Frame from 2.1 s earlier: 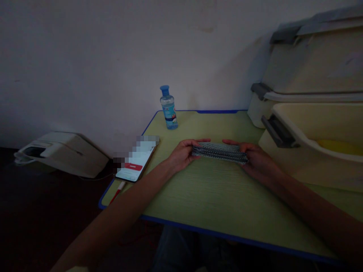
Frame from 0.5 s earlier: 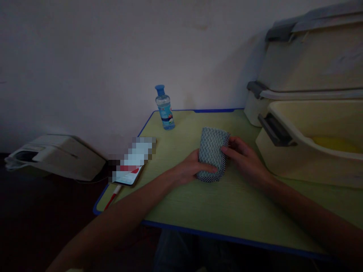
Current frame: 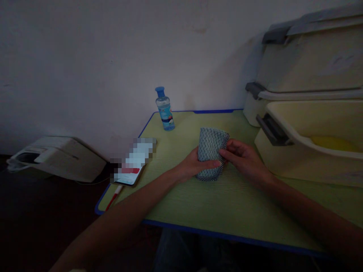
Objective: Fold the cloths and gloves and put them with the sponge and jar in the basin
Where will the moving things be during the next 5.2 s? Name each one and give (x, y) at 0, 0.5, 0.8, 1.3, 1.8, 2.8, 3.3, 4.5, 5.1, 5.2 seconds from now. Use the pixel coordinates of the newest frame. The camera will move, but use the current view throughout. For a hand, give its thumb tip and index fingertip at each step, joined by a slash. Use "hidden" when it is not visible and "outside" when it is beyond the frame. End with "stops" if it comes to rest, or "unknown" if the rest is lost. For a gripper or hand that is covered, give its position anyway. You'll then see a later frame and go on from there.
folded grey mesh cloth: (212, 153) (213, 158) (214, 161) (219, 164) (220, 164) (226, 167) (212, 154) (218, 151) (213, 151) (213, 150)
left hand: (225, 164)/(220, 152) (219, 180)/(223, 161) (216, 183)/(227, 161) (217, 189)/(235, 170) (217, 188)/(227, 178) (229, 176)/(230, 168) (217, 152)/(215, 152) (214, 152)/(210, 147) (215, 153)/(207, 148) (215, 153)/(207, 148)
right hand: (217, 149)/(223, 152) (216, 153)/(227, 153) (219, 148)/(221, 145) (223, 145)/(208, 151) (230, 144)/(215, 147) (223, 142)/(214, 144) (216, 152)/(209, 151) (221, 150)/(219, 143) (220, 149)/(231, 144) (220, 149)/(231, 145)

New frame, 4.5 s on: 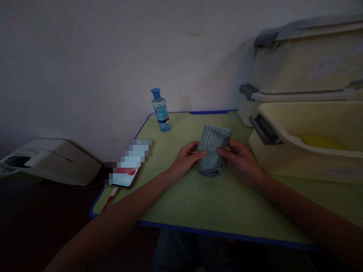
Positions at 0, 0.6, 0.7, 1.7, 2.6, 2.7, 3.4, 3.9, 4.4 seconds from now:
folded grey mesh cloth: (213, 151) (208, 151) (208, 150) (239, 152) (334, 113) (315, 125) (295, 158) (287, 164) hidden
left hand: (209, 151)/(206, 147) (210, 153)/(202, 148) (210, 152)/(202, 148) (235, 155)/(231, 145) (310, 123)/(303, 132) (306, 133)/(301, 139) (305, 133)/(304, 139) (302, 136)/(304, 140) (305, 136)/(302, 141)
right hand: (216, 150)/(213, 143) (215, 149)/(226, 144) (215, 149)/(226, 145) (246, 151)/(239, 134) (328, 104)/(313, 100) (309, 118)/(297, 116) (277, 151)/(267, 148) (278, 167)/(258, 153) unknown

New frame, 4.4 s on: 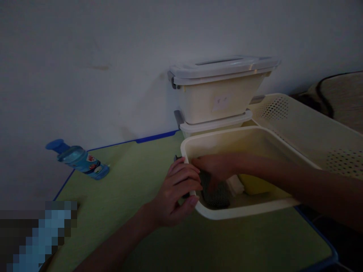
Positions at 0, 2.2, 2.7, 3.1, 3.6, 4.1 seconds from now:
blue-capped detergent bottle: (80, 160) (80, 160) (86, 154) (87, 154) (94, 162) (68, 213)
left hand: (199, 197)/(204, 193) (72, 161)/(10, 154) (101, 160)/(76, 152) (105, 165)/(89, 164) (107, 169)/(104, 167) outside/(93, 227)

